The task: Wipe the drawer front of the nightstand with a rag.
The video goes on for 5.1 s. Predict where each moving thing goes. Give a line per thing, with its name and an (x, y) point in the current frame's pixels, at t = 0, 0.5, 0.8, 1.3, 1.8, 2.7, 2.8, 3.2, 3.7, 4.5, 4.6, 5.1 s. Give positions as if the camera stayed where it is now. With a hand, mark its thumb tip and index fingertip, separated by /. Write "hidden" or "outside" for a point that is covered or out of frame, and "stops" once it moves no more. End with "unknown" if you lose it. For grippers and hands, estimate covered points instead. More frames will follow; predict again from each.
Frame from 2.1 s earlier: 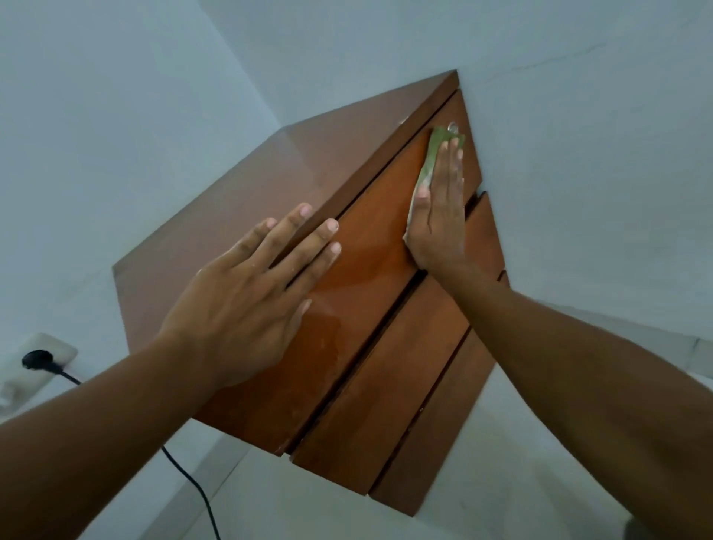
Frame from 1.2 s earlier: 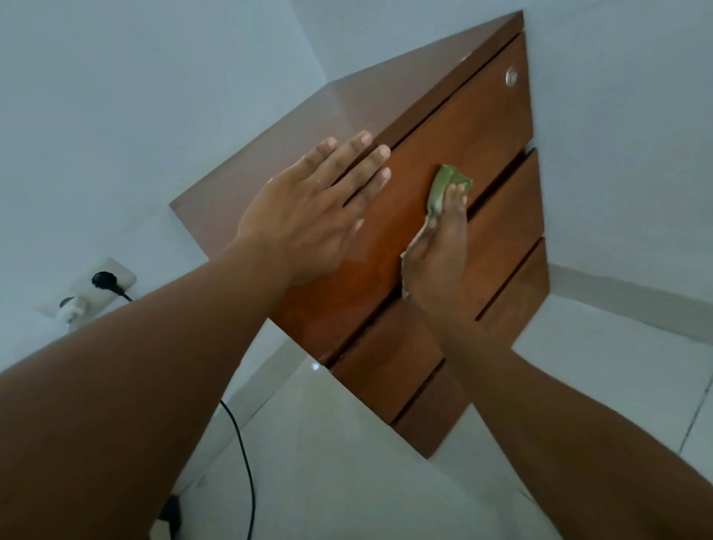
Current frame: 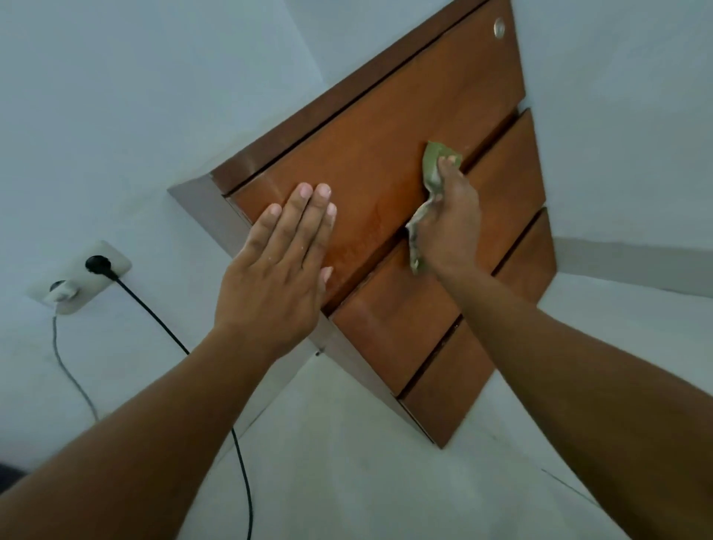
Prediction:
green checked rag: (432, 184) (401, 218) (406, 228) (414, 233) (371, 305) (463, 204) (449, 232) (506, 155) (561, 111) (558, 171) (552, 196) (543, 217)
wooden drawer without lock: (429, 284) (429, 284) (429, 284) (495, 231) (505, 254) (531, 274) (531, 213) (494, 232) (501, 218) (499, 227) (497, 230) (493, 234)
left hand: (332, 262)/(328, 196) (393, 350)/(370, 293) (405, 324)/(353, 282) (398, 303)/(345, 257) (401, 349)/(333, 294) (463, 287)/(429, 208) (467, 278)/(435, 197) (504, 230)/(486, 147) (524, 216)/(499, 136) (508, 229)/(499, 150) (507, 228)/(496, 152) (499, 226)/(495, 148)
right hand: (437, 188)/(439, 162) (421, 232)/(407, 202) (424, 238)/(409, 210) (435, 243)/(416, 214) (399, 307)/(363, 282) (479, 172)/(454, 199) (456, 213)/(440, 221) (516, 148)/(497, 141) (581, 111)/(564, 117) (558, 176)/(572, 164) (560, 197)/(571, 190) (549, 213)/(561, 210)

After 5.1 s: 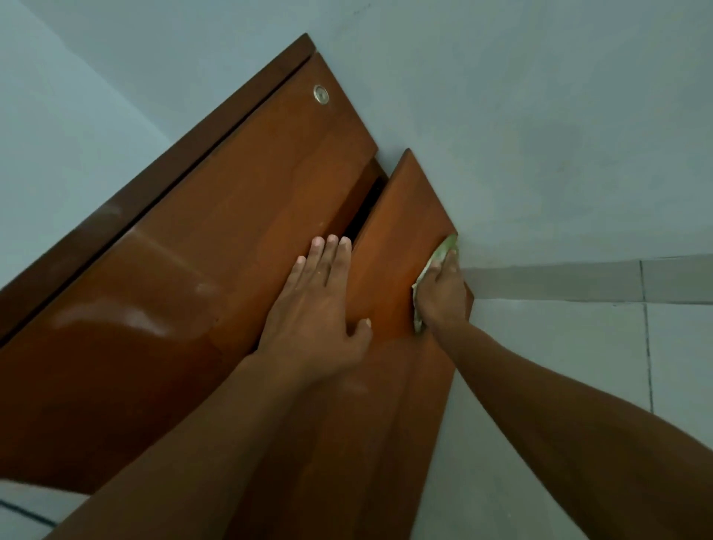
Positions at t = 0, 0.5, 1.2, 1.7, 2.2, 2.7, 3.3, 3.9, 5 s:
green checked rag: (432, 265) (295, 462) (332, 320) (335, 380) (419, 238) (346, 307) (413, 224) (394, 321) (398, 454)
wooden drawer without lock: (379, 306) (336, 337) (325, 361) stops
left hand: (371, 311)/(341, 228) (254, 380)/(250, 303) (302, 325)/(306, 265) (342, 326)/(345, 271) (342, 322)/(346, 270) (343, 326)/(346, 271) (340, 326)/(344, 275) (334, 386)/(342, 332) outside/(337, 492)
right hand: (436, 263)/(449, 252) (316, 447)/(319, 400) (335, 351)/(344, 308) (342, 412)/(351, 369) (415, 258)/(429, 234) (343, 344)/(351, 306) (419, 243)/(423, 217) (407, 310)/(406, 295) (391, 426)/(374, 401)

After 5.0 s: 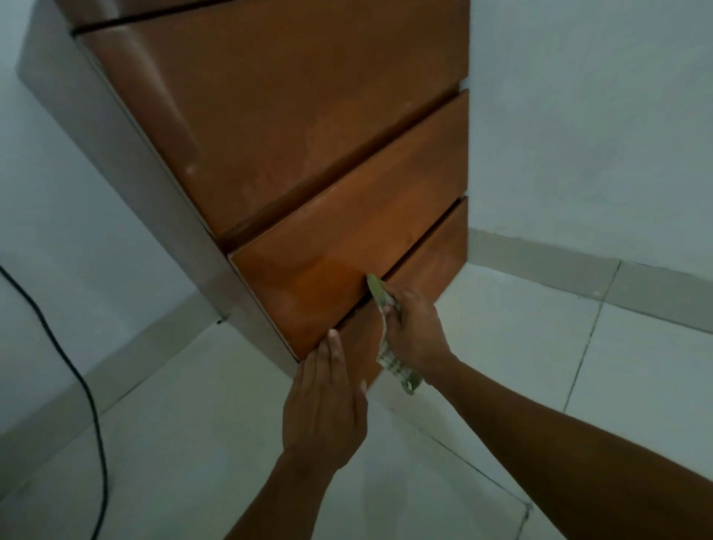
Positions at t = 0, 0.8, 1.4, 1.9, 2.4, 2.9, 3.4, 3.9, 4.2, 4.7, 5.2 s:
green checked rag: (385, 328) (403, 328) (327, 361) (384, 322) (390, 315) (459, 226) (451, 226) (489, 211) (473, 219) (471, 247) (451, 282)
wooden drawer without lock: (407, 281) (421, 286) (419, 310) (424, 292) (439, 280) (446, 275) (442, 286) (443, 281) (440, 291) (437, 294) (428, 306)
left hand: (360, 381)/(328, 336) (394, 354)/(332, 308) (349, 433)/(330, 384) (370, 408)/(346, 349) (379, 369)/(370, 318) (436, 312)/(436, 255) (440, 324)/(432, 264) (439, 320)/(433, 260) (442, 314)/(435, 259) (435, 310)/(433, 262) (424, 298)/(423, 262)
right hand: (390, 304)/(379, 283) (401, 293)/(390, 269) (349, 388)/(333, 359) (395, 318)/(381, 302) (397, 321)/(382, 301) (470, 224)/(459, 213) (462, 218)/(455, 209) (510, 214)/(498, 221) (478, 222)/(486, 213) (477, 248)/(472, 250) (477, 273)/(474, 269)

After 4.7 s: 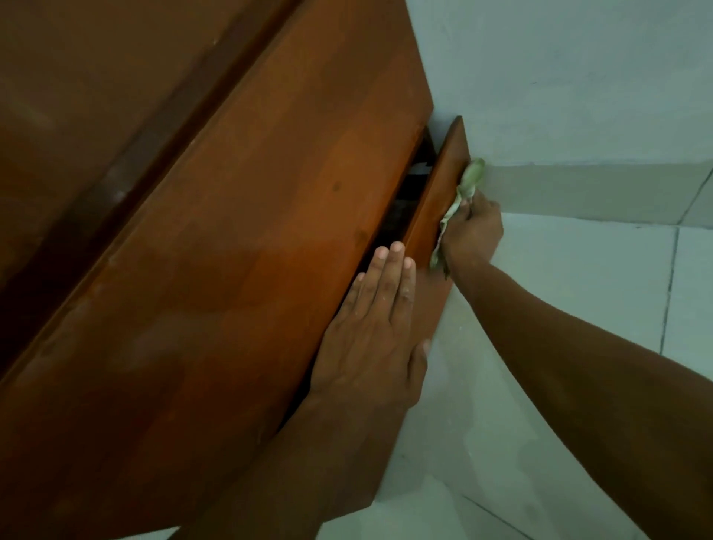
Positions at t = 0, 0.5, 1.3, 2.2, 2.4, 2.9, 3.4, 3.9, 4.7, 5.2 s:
green checked rag: (459, 198) (440, 268) (385, 363) (417, 340) (434, 310) (389, 423) (420, 256) (461, 248) (436, 338) (393, 408)
wooden drawer without lock: (423, 295) (412, 315) (411, 305) (406, 313) (404, 311) (415, 294) (408, 302) (410, 304) (415, 290) (405, 316)
left hand: (423, 334)/(401, 260) (398, 331)/(384, 268) (371, 456)/(353, 360) (377, 438)/(356, 350) (377, 437)/(358, 352) (406, 343)/(386, 267) (413, 327)/(398, 255) (411, 331)/(397, 257) (401, 328)/(389, 253) (348, 434)/(327, 353)
right hand: (468, 199)/(462, 201) (476, 249)/(470, 237) (377, 407)/(374, 368) (430, 349)/(424, 334) (459, 296)/(452, 284) (407, 414)/(393, 400) (409, 304)/(421, 267) (480, 252)/(478, 232) (457, 336)/(455, 311) (406, 412)/(407, 387)

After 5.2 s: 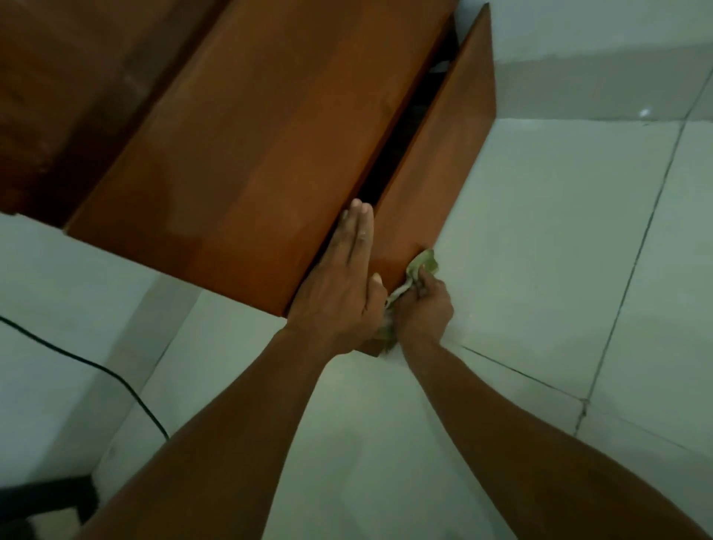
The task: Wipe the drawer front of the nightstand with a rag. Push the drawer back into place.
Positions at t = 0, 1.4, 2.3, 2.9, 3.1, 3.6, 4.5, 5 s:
green checked rag: (408, 284) (399, 261) (377, 269) (409, 293) (437, 236) hidden hidden hidden
wooden drawer without lock: (423, 200) (419, 189) (404, 199) stops
left hand: (377, 270)/(360, 209) (354, 384)/(325, 314) (346, 370)/(307, 312) (374, 384)/(353, 316) (376, 362)/(347, 320) unknown
right hand: (419, 285)/(420, 269) (379, 260)/(377, 230) (382, 287)/(370, 229) (400, 283)/(383, 298) (417, 227)/(407, 242) unknown

